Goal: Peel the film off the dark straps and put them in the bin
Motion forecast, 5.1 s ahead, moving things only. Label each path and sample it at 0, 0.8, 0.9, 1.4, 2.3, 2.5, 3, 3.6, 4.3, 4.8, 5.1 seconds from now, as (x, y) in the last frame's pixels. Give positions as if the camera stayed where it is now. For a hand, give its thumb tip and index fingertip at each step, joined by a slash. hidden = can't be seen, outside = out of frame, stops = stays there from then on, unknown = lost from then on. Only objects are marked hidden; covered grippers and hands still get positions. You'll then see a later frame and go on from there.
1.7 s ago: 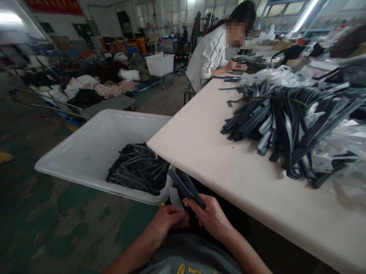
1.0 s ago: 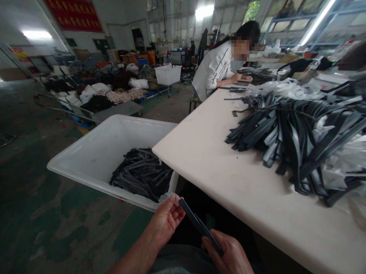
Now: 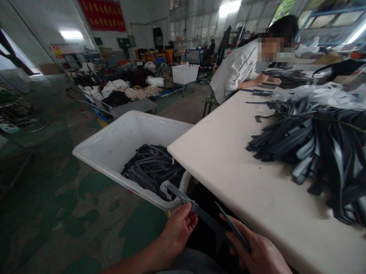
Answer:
bunch of dark straps: (233, 227) (230, 232) (215, 224) (220, 226) (235, 233) (222, 224) (257, 234) (244, 267) (324, 241) (354, 254) (324, 263)
dark strap: (203, 215) (205, 215) (197, 209) (203, 213) (213, 222) (206, 215) (213, 227) (195, 232) (247, 234) (275, 260) (280, 253)
clear plastic film strip: (176, 193) (187, 200) (184, 200) (191, 202) (193, 203) (193, 202) (196, 209) (187, 218) (243, 239) (264, 266) (273, 256)
left hand: (192, 205)/(194, 207) (200, 209)/(201, 213) (205, 213)/(206, 216) (208, 218)/(207, 219) (205, 212)/(204, 214) (210, 217)/(210, 219) (207, 218)/(206, 222) (169, 183)/(177, 182) (222, 238)/(222, 249) unknown
right hand: (220, 228)/(214, 214) (230, 241)/(218, 216) (228, 239)/(215, 215) (227, 237)/(215, 212) (233, 239)/(222, 219) (229, 235)/(218, 217) (238, 233)/(227, 220) (225, 266)/(224, 273) (295, 234)/(268, 227) (313, 239)/(284, 233) (296, 248)/(271, 237)

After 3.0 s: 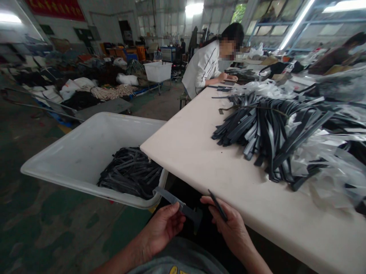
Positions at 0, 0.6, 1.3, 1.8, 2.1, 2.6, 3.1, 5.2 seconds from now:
bunch of dark straps: (218, 206) (208, 236) (255, 197) (272, 200) (253, 212) (236, 201) (223, 192) outside
dark strap: (186, 211) (170, 220) (209, 208) (226, 221) (229, 215) (220, 221) (159, 194) hidden
clear plastic film strip: (170, 199) (162, 209) (205, 213) (218, 229) (224, 219) (201, 232) (135, 187) hidden
left hand: (180, 204)/(180, 209) (144, 181)/(152, 179) (190, 218)/(192, 227) unknown
right hand: (204, 209)/(197, 201) (193, 240)/(194, 246) (237, 197)/(222, 197) (249, 198)/(233, 199) (236, 207)/(223, 204) unknown

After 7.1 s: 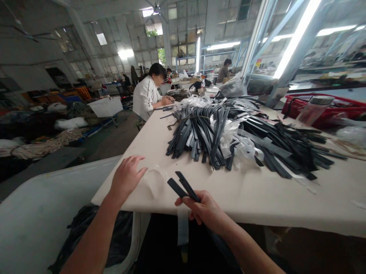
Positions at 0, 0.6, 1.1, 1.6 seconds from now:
bunch of dark straps: (186, 190) (184, 186) (191, 186) (199, 240)
clear plastic film strip: (182, 213) (182, 215) (176, 207) (158, 197)
left hand: (149, 169)/(148, 162) (188, 245)/(193, 245) (188, 233)/(190, 240) (174, 212)/(176, 214)
right hand: (181, 198)/(176, 206) (180, 194)/(176, 200) (187, 193)/(182, 199) (201, 245)/(201, 255)

